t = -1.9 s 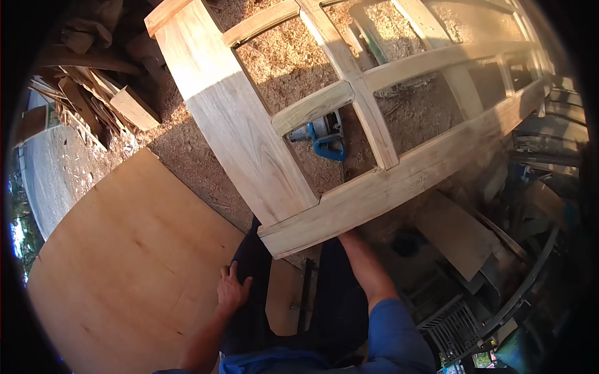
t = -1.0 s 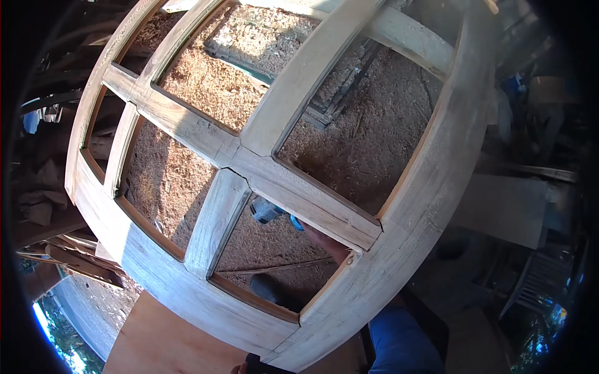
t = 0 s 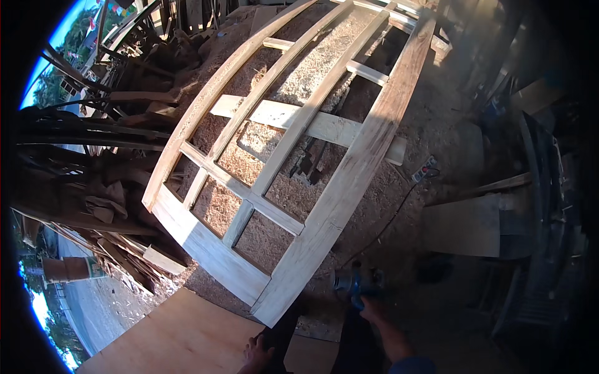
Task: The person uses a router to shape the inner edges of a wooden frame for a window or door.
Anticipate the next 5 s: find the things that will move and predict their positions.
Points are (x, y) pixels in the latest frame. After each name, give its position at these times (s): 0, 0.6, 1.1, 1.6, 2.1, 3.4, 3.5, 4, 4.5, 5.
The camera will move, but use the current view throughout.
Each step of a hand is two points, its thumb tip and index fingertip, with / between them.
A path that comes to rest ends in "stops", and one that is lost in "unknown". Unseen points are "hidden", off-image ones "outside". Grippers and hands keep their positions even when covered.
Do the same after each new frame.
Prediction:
blue and silver electric router: (354, 281) (357, 279) (403, 335) (472, 358) (477, 361) (405, 141) (384, 110) (345, 88) (358, 58) (343, 60)
left hand: (278, 350)/(263, 336) (297, 364)/(291, 353) (349, 335)/(346, 331) (413, 370)/(417, 355) (421, 364)/(426, 354) (382, 82)/(374, 91) (356, 63)/(350, 75) (329, 57)/(327, 71) (332, 84)/(337, 91) (358, 82)/(357, 80)
right hand: (363, 310)/(362, 296) (353, 307)/(361, 292) (395, 373)/(404, 353) outside/(478, 371) outside/(486, 367) (430, 204)/(424, 176) (418, 173)/(413, 149) (378, 122)/(379, 110) (386, 96)/(383, 91) (393, 87)/(381, 76)

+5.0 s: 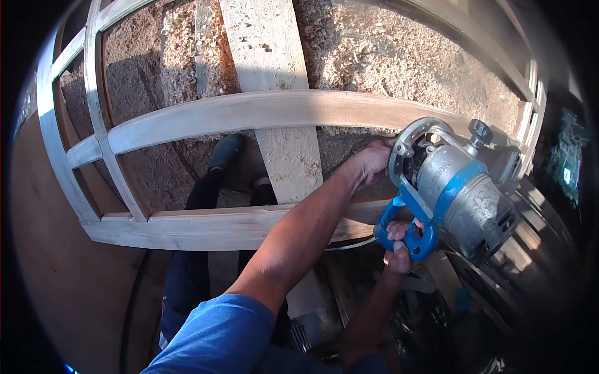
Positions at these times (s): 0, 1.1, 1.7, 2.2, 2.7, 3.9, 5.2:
blue and silver electric router: (447, 190) (446, 185) (451, 188) (461, 186) (472, 182) (465, 170) (440, 158)
left hand: (410, 152)/(415, 147) (482, 139)/(477, 123) (479, 146)/(476, 125) (479, 137)/(484, 123) (483, 137)/(493, 125) (497, 133)/(488, 117) (487, 133)/(479, 119)
right hand: (399, 245)/(418, 218) (394, 231)/(413, 216) (393, 233)/(413, 216) (400, 228)/(420, 215) (408, 223)/(429, 210) (408, 217)/(424, 204) (357, 205)/(370, 204)

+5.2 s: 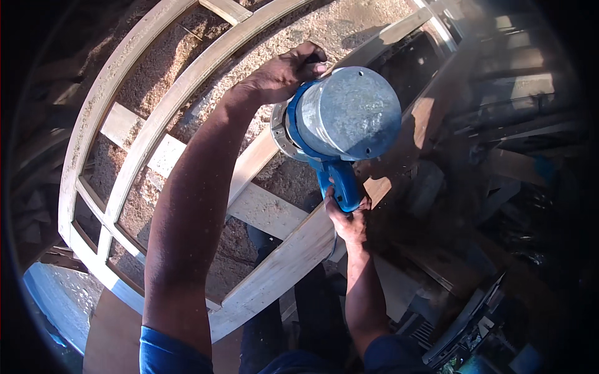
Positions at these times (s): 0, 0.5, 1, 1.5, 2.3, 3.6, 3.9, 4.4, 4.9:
blue and silver electric router: (332, 120) (320, 100) (317, 102) (293, 122) (241, 182) (194, 251) (187, 262) (176, 279) (172, 285)
left hand: (327, 68)/(326, 63) (318, 40)/(323, 49) (317, 42)/(325, 47) (301, 69)/(302, 63) (248, 129)/(252, 118) (182, 209)/(183, 194) (175, 226)/(175, 213) (160, 246)/(158, 233) (152, 254)/(149, 243)
right hand: (325, 201)/(333, 192) (326, 186)/(336, 167) (317, 184)/(331, 166) (295, 207)/(311, 183) (253, 252)/(263, 235) (223, 296)/(225, 286) (221, 302)/(221, 293) (213, 312)/(213, 304) (213, 314)/(211, 307)

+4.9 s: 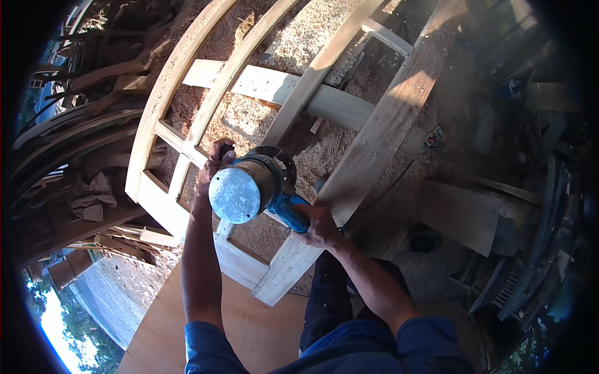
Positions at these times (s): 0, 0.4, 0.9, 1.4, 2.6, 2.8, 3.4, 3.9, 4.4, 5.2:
blue and silver electric router: (250, 186) (246, 195) (245, 201) (252, 206) (280, 226) (287, 230) (289, 226) (305, 202) (324, 173) (368, 124)
left hand: (233, 154)/(231, 145) (226, 164)/(225, 158) (221, 176)/(218, 170) (225, 184)/(221, 178) (250, 206)/(245, 202) (256, 211)/(249, 205) (260, 205)/(254, 198) (281, 171)/(276, 162) (301, 138)/(297, 131) (351, 81)/(349, 76)
right hand: (292, 226)/(291, 214) (293, 230)/(291, 217) (299, 229)/(293, 210) (309, 230)/(300, 211) (343, 240)/(330, 223) (347, 243)/(334, 226) (346, 247)/(338, 229) (357, 233)/(353, 213) (368, 214)/(368, 191) (393, 180)/(395, 170)

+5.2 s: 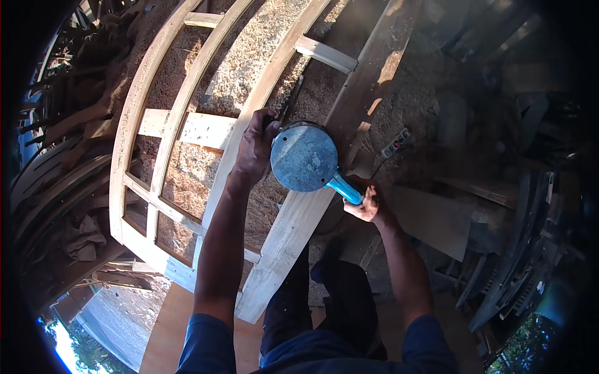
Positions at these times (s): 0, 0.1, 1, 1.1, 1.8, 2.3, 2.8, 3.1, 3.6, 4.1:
blue and silver electric router: (306, 159) (309, 153) (338, 87) (340, 85) (348, 65) (334, 61) (320, 53) (312, 47) (301, 35) (302, 35)
left hand: (277, 123)/(276, 116) (281, 116)/(280, 108) (310, 57)/(306, 53) (310, 54)/(307, 52) (320, 40)/(314, 36) (303, 34)/(301, 34) (287, 29)/(285, 27) (279, 25)/(277, 22) (268, 19)/(265, 15) (269, 20)/(265, 17)
right hand: (345, 204)/(345, 195) (348, 198)/(349, 190) (375, 143)/(377, 140) (377, 141)/(377, 133) (388, 114)/(389, 109) (380, 110)/(379, 100) (367, 106)/(365, 95) (357, 99)/(356, 85) (346, 80)/(344, 66) (347, 78)/(341, 64)

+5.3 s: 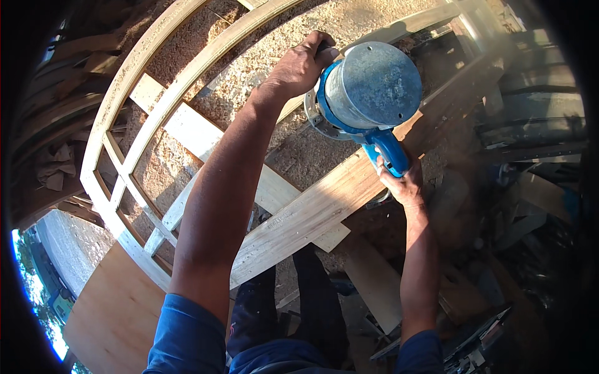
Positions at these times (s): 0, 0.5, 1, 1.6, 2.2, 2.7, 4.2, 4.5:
blue and silver electric router: (363, 95) (373, 106) (379, 119) (389, 131) (394, 142) (397, 147) (384, 130) (370, 116)
left hand: (335, 52)/(330, 43) (345, 60)/(341, 52) (357, 71)/(349, 58) (366, 84)/(359, 74) (376, 93)/(368, 80) (385, 97)/(377, 83) (371, 78)/(369, 65) (356, 74)/(353, 62)
right hand: (380, 169)/(383, 158) (387, 177)/(389, 165) (392, 184)/(393, 171) (396, 194)/(397, 182) (396, 203)/(400, 192) (397, 209)/(401, 199) (397, 188)/(393, 181) (385, 180)/(384, 172)

